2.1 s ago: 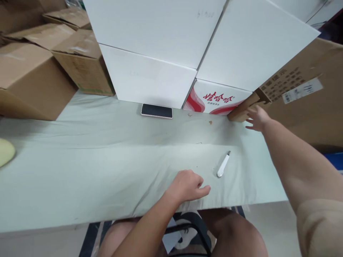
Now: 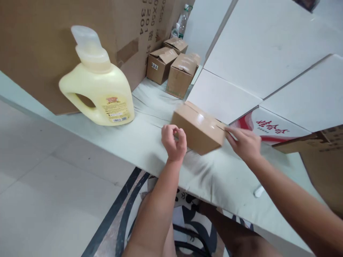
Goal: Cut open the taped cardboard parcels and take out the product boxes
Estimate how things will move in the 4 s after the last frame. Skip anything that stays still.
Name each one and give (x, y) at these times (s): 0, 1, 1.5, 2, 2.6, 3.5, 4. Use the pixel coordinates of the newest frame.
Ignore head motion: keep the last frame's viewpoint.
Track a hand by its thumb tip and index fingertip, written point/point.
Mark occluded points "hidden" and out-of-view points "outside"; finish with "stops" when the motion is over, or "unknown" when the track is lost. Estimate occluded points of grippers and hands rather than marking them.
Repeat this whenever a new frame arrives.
plain brown cardboard parcel: (199, 128) (268, 173) (272, 179) (274, 181) (274, 181) (274, 181) (277, 185)
white utility knife: (259, 191) outside (313, 212) (304, 217) (330, 221) (334, 217) outside
left hand: (181, 128)/(180, 133) (233, 162)/(229, 151) (240, 172)/(234, 159) (240, 173)/(236, 160) (242, 172)/(236, 160) (242, 171)/(234, 159) (240, 170)/(231, 157)
right hand: (227, 132)/(225, 131) outside (308, 200)/(298, 196) (289, 202)/(290, 201) (311, 204)/(309, 207) (314, 206)/(312, 208) (335, 214)/(330, 213)

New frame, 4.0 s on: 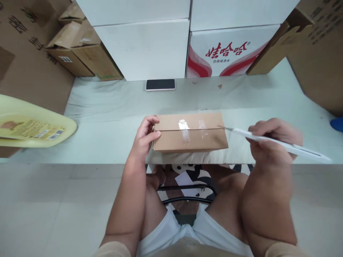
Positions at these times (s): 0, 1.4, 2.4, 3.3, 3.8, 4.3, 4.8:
plain brown cardboard parcel: (190, 132) (190, 140) (199, 136) (198, 135) (192, 135) (143, 114) (108, 106)
white utility knife: (276, 143) (222, 126) stops
white and teal lint remover box: hidden (188, 141) (188, 141) (186, 142) (187, 139) (257, 97) (190, 127)
left hand: (160, 133)/(155, 123) (156, 138)/(167, 140) (161, 143)/(159, 145) (161, 145)/(160, 148) (145, 143)/(156, 147) (87, 143)/(107, 141) (136, 138)/(133, 128)
right hand: (252, 134)/(252, 134) (229, 136)/(206, 138) (189, 137)/(199, 139) (189, 147)/(195, 134) (191, 144)/(203, 113) (267, 124)/(234, 107) (205, 130)/(208, 116)

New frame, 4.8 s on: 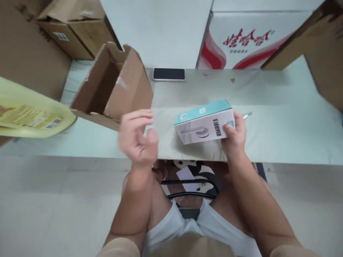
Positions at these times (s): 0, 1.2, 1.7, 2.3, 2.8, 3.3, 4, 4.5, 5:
plain brown cardboard parcel: (114, 89) (114, 89) (114, 89) (114, 89) (114, 89) (114, 89) (133, 99) (291, 82) (274, 63)
white and teal lint remover box: (205, 122) hidden (306, 80) (285, 75) (278, 58) (248, 53) (248, 53) (248, 53) hidden

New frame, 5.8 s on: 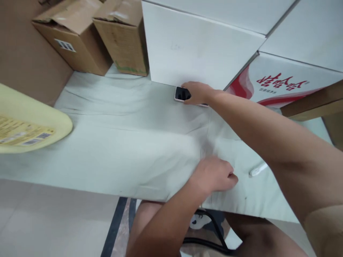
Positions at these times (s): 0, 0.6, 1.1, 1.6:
left hand: (230, 178)/(226, 182) (223, 179)/(222, 182) (224, 181)/(217, 186) (209, 181)/(198, 179)
right hand: (185, 104)/(181, 92) (184, 105)/(181, 89) (175, 101)/(171, 89) (109, 19)/(113, 14)

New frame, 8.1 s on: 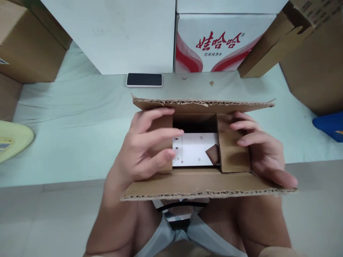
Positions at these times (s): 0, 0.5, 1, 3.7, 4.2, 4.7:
cardboard parcel with green coconut print: (204, 148) (213, 142) (225, 134) (44, 92) stops
white Super Meal chocolate box: (196, 149) (196, 149) (196, 149) (179, 116) (173, 9) (227, 68)

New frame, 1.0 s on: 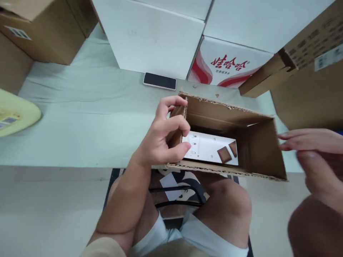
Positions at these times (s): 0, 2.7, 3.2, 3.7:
cardboard parcel with green coconut print: (228, 139) (69, 74) stops
white Super Meal chocolate box: (211, 148) (195, 117) (208, 35) (239, 86)
left hand: (195, 149)/(177, 140) (188, 118)/(182, 117) (194, 58)/(176, 41) (213, 113)/(203, 93)

